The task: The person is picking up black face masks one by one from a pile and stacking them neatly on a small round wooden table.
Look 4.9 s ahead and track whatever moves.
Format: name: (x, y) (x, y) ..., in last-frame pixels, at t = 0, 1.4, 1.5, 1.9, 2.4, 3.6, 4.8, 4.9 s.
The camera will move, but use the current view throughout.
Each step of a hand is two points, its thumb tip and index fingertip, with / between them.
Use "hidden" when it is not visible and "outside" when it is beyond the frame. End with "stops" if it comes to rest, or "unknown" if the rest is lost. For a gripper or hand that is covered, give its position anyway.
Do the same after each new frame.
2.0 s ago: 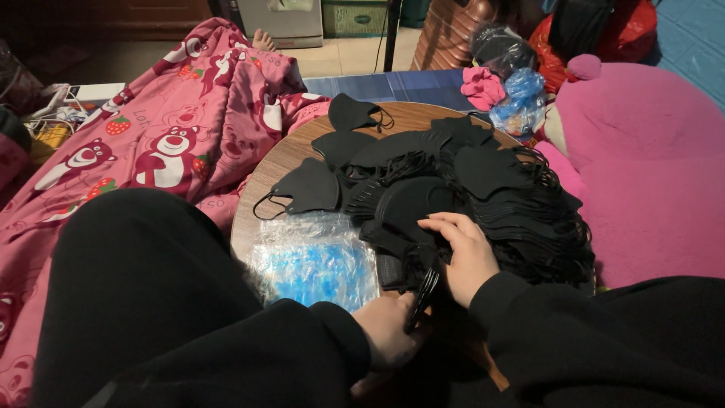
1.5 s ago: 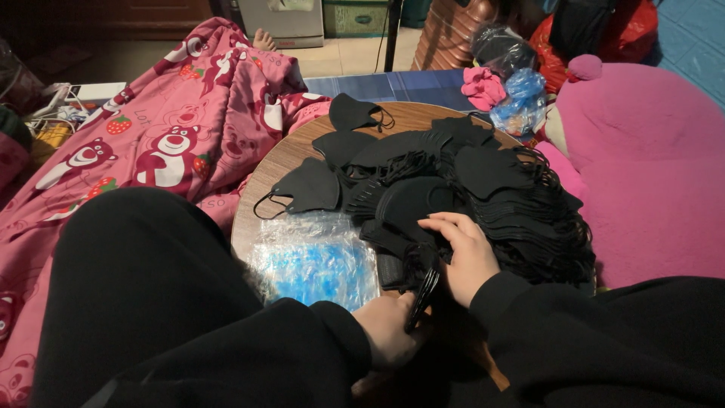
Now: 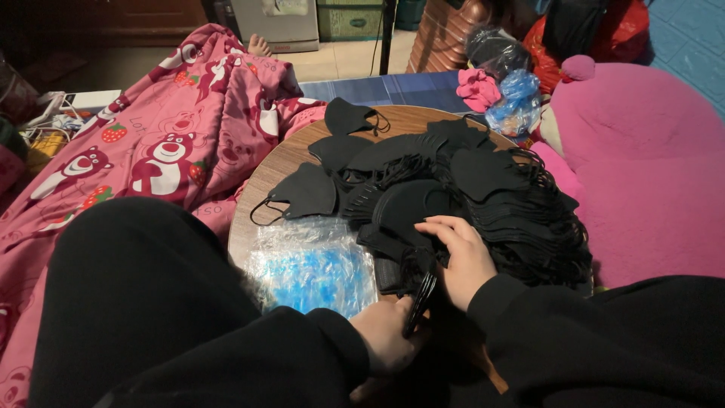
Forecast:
small stack of black face masks: (420, 304) (422, 304) (423, 304) (427, 300) (430, 295) stops
left hand: (418, 336)/(415, 322) (417, 333)/(413, 324) (411, 337)/(410, 323) (399, 339)/(409, 329) (404, 336)/(409, 338) (409, 328)/(411, 329) (416, 326)/(411, 331) (411, 333)/(410, 331)
right hand: (426, 262)/(420, 231) (427, 263)/(420, 231) (425, 264)/(419, 231) (426, 264)/(419, 231) (430, 257)/(419, 231) (446, 255)/(419, 231) (431, 252)/(420, 231) (432, 253)/(419, 231)

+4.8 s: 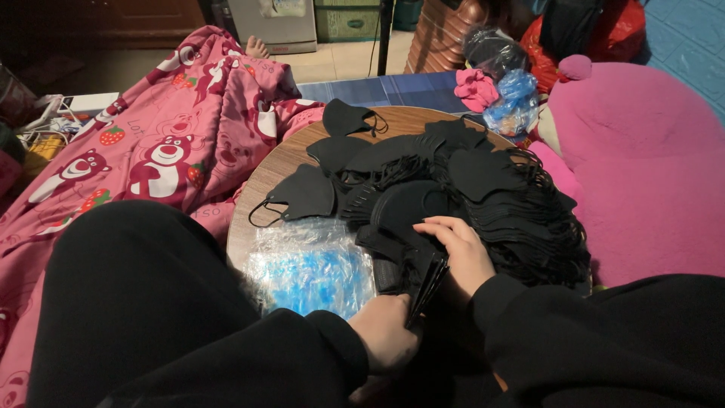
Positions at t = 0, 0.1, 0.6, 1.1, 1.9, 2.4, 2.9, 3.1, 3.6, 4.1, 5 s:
left hand: (415, 326)/(411, 330) (410, 333)/(409, 331) (409, 337)/(408, 332) stops

